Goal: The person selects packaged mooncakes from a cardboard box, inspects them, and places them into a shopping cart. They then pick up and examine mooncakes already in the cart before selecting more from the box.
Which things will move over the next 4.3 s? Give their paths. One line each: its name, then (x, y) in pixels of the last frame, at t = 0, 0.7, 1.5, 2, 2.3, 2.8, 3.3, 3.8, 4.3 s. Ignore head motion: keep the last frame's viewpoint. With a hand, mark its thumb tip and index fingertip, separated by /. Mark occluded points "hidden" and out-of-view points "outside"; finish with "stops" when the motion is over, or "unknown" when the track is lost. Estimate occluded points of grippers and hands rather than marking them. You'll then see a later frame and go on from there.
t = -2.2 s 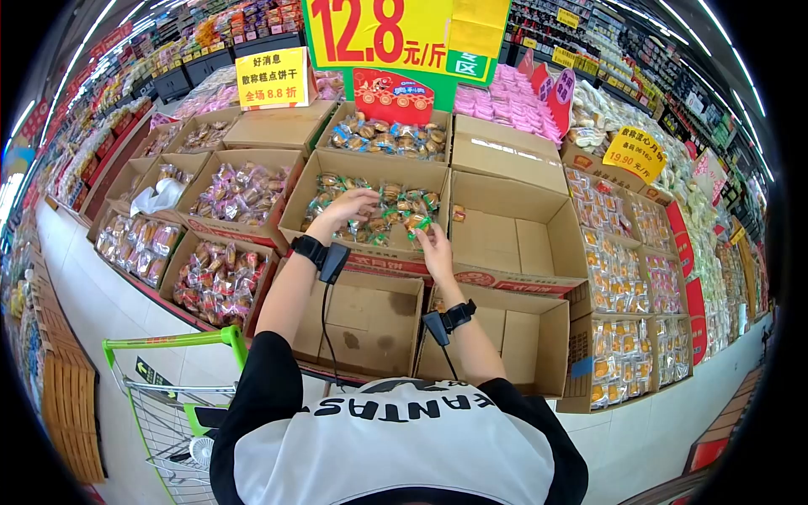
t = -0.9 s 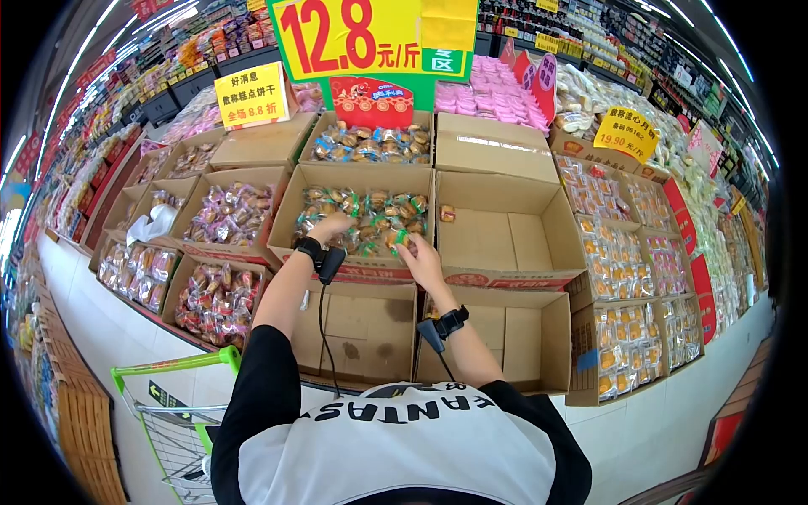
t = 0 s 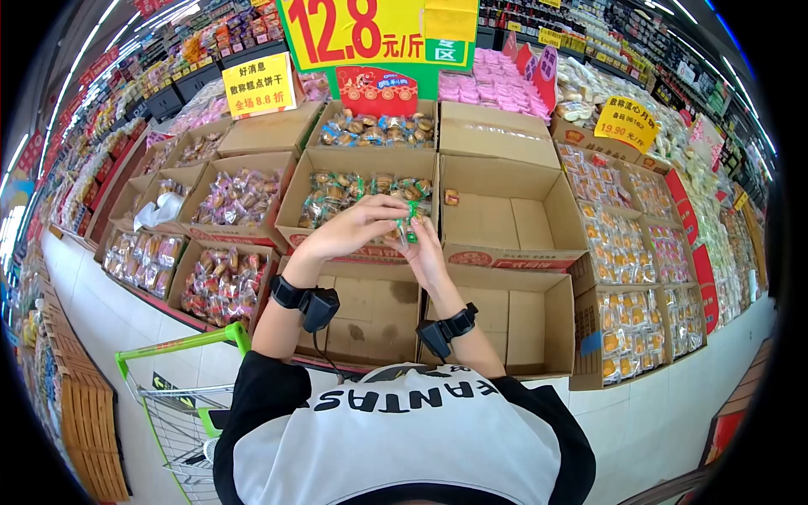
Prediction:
green-wrapped mooncake packets: (407, 226) (372, 255) (288, 321) (255, 378) (265, 398) (301, 396) (272, 466) outside outside
left hand: (389, 223)/(409, 212) (359, 270)/(354, 234) (281, 333)/(255, 297) (262, 383)/(236, 362) (273, 404)/(243, 388) (309, 407)/(282, 390) (290, 476)/(252, 461) outside outside
right hand: (417, 218)/(414, 217) (398, 242)/(388, 245) (299, 305)/(283, 302) (269, 392)/(249, 363) (283, 409)/(257, 385) (315, 409)/(296, 385) (291, 469)/(257, 451) outside outside

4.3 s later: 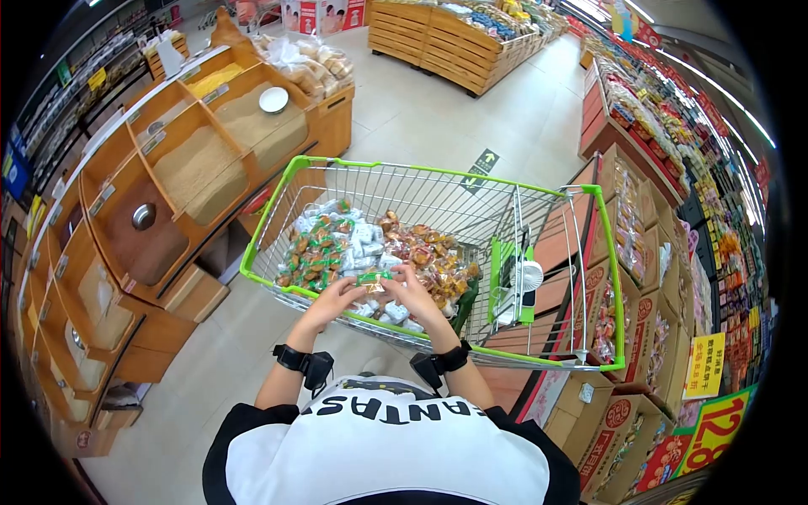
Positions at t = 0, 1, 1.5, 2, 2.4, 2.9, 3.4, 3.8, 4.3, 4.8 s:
left hand: (363, 287)/(365, 280) (330, 271)/(333, 267) (382, 275)/(388, 273) (465, 296)/(472, 291) (520, 331)/(528, 327) (571, 381)/(579, 379) (592, 443)/(599, 445) (598, 453)/(602, 457) (615, 458)/(616, 460) (634, 442)/(632, 442)
right hand: (383, 275)/(390, 265) (374, 262)/(377, 246) (414, 284)/(409, 274) (494, 315)/(494, 303) (547, 352)/(548, 340) (596, 409)/(603, 397) (612, 467)/(618, 461) (612, 479)/(618, 474) outside/(608, 501) outside

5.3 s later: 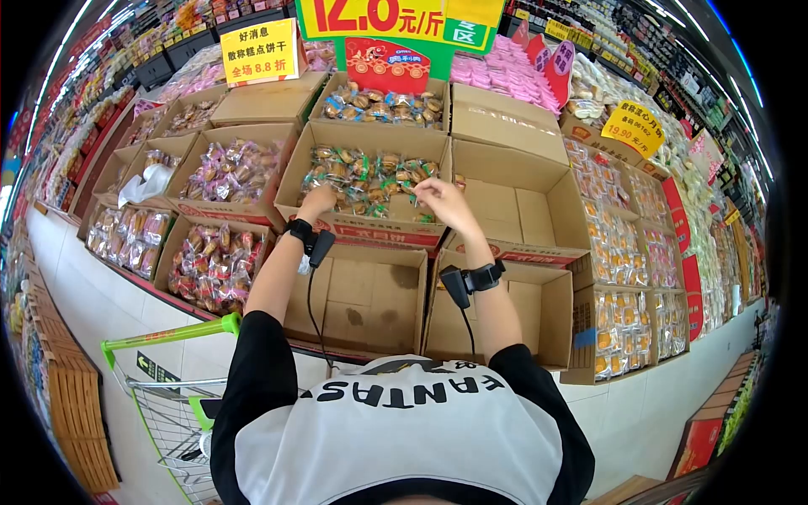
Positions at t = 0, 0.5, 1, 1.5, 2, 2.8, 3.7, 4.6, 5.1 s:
left hand: (331, 190)/(327, 192) (330, 197)/(329, 194) (332, 194)/(332, 188) (336, 197)/(355, 190) (336, 186)/(347, 182) (336, 205)/(347, 200) (341, 201)/(345, 203) (327, 179)/(324, 176) (329, 175)/(324, 174)
right hand: (418, 189)/(415, 189) (389, 201)/(388, 201) (377, 199)/(379, 193) (375, 202)/(379, 180) (369, 200)/(378, 189) (372, 200)/(384, 193) (372, 200)/(382, 190) (371, 198)/(379, 187) (383, 196)/(375, 176)

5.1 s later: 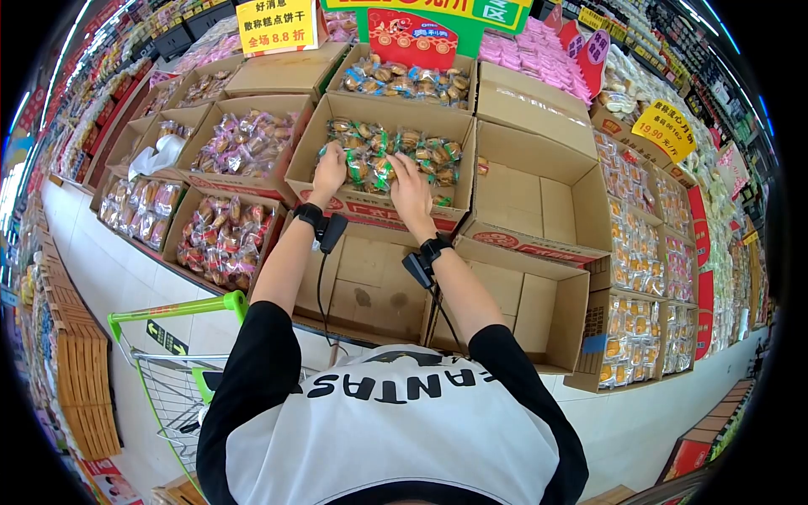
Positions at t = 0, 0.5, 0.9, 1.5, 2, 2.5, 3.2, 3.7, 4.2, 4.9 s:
green-wrapped mooncake packets: (371, 169) (368, 161) (363, 160) (345, 190) (307, 242) (249, 294) (228, 346) (236, 367) (251, 402) (274, 424)
left hand: (344, 150)/(339, 148) (338, 145)/(335, 147) (327, 143)/(324, 143) (294, 205)/(295, 205) (291, 258)/(290, 258) (244, 311)/(244, 312) (232, 364)/(203, 347) (243, 400)/(207, 383) (280, 417)/(228, 424) (296, 428)/(255, 444)
right hand: (400, 176)/(392, 154) (396, 175)/(396, 151) (396, 173)/(395, 151) (396, 192)/(392, 169) (338, 243)/(329, 227) (277, 289)/(263, 284) (250, 343)/(237, 327) (261, 366)/(254, 350) (271, 400)/(271, 384) (300, 413)/(297, 408)

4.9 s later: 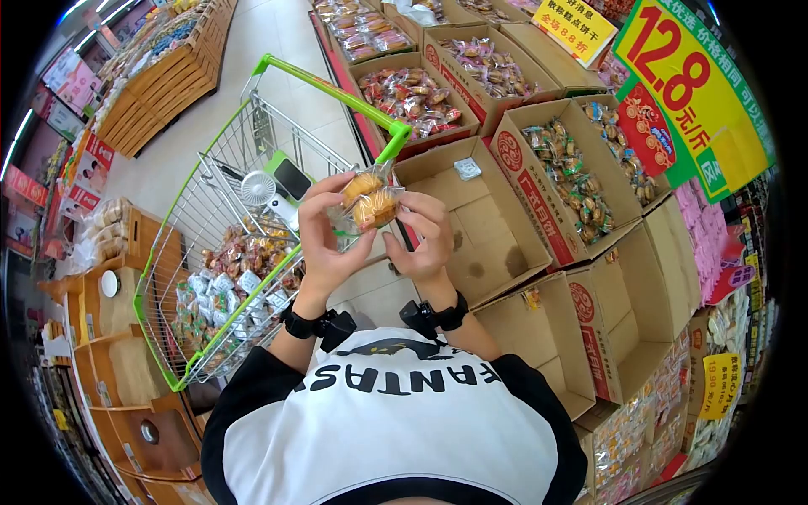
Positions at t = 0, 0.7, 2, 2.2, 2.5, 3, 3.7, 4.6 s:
green-wrapped mooncake packets: (369, 202) (209, 247) (192, 325) (195, 326) (154, 318) hidden hidden hidden
left hand: (375, 226)/(342, 191) (212, 265)/(183, 237) (184, 324)/(182, 326) (189, 327)/(187, 326) (149, 320)/(153, 316) (183, 321)/(187, 317) (197, 306)/(200, 299) (250, 231)/(257, 225)
right hand: (385, 225)/(406, 210) (229, 257)/(223, 223) (191, 318)/(198, 310) (191, 321)/(200, 312) (159, 319)/(150, 296) (187, 325)/(173, 305) (209, 322)/(204, 311) (277, 256)/(271, 242)

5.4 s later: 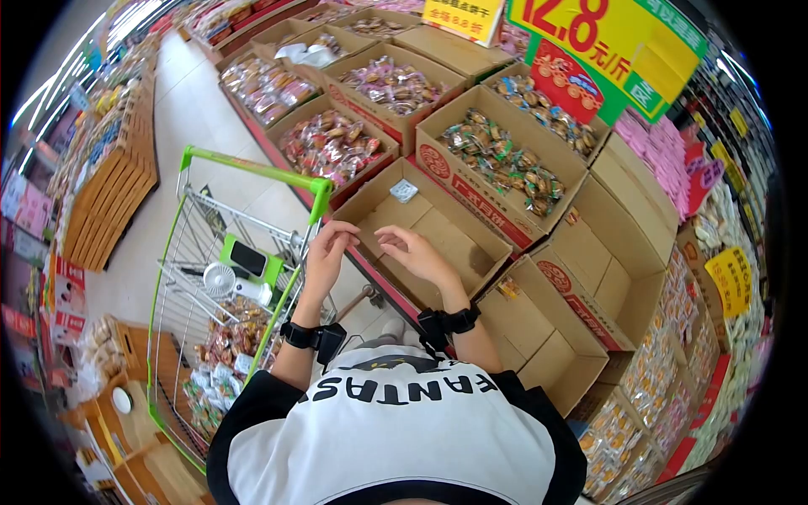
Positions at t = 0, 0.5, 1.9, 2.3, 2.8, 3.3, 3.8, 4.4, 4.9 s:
left hand: (346, 231)/(355, 228) (407, 204)/(415, 205) (510, 146)/(513, 152) (504, 178)/(500, 179) (482, 200)/(473, 194) (484, 202)/(475, 195) (487, 203)/(475, 196) (488, 203)/(476, 197) (495, 202)/(481, 199)
right hand: (385, 243)/(381, 231) (440, 223)/(440, 209) (536, 162)/(536, 161) (501, 199)/(507, 206) (492, 208)/(496, 216) (492, 204)/(497, 213) (494, 205)/(498, 214) (496, 206)/(501, 212) (501, 202)/(500, 204)

